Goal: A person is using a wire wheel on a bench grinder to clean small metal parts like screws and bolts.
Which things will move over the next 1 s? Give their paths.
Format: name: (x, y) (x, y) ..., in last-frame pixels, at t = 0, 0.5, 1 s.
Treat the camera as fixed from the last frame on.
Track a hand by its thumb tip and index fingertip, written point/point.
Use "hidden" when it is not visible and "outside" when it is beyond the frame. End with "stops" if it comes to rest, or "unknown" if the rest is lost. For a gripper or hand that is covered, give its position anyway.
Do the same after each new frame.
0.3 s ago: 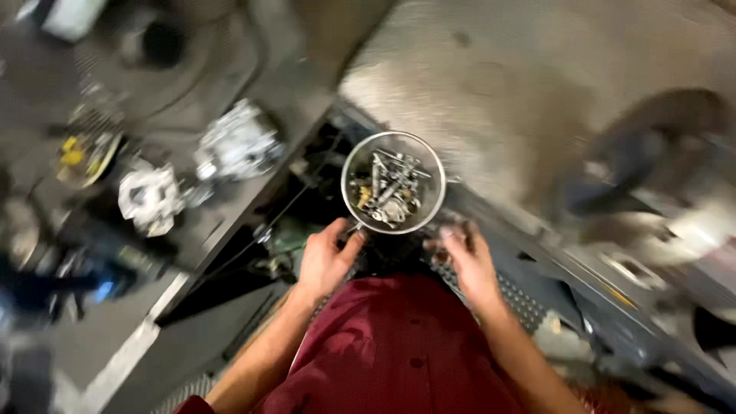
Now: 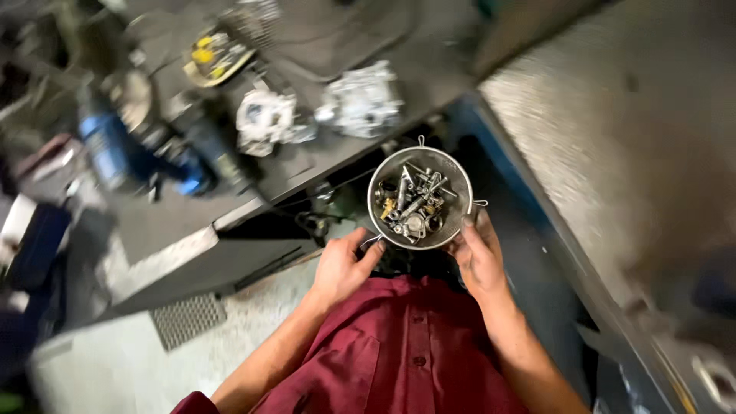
round metal mesh strainer with screws and bolts: (420, 198) (302, 231) (201, 251)
left hand: (382, 247)/(370, 253) (283, 291)/(277, 301) (199, 312)/(200, 321)
right hand: (465, 218)/(462, 209) (360, 231)/(356, 222) (315, 248)/(312, 241)

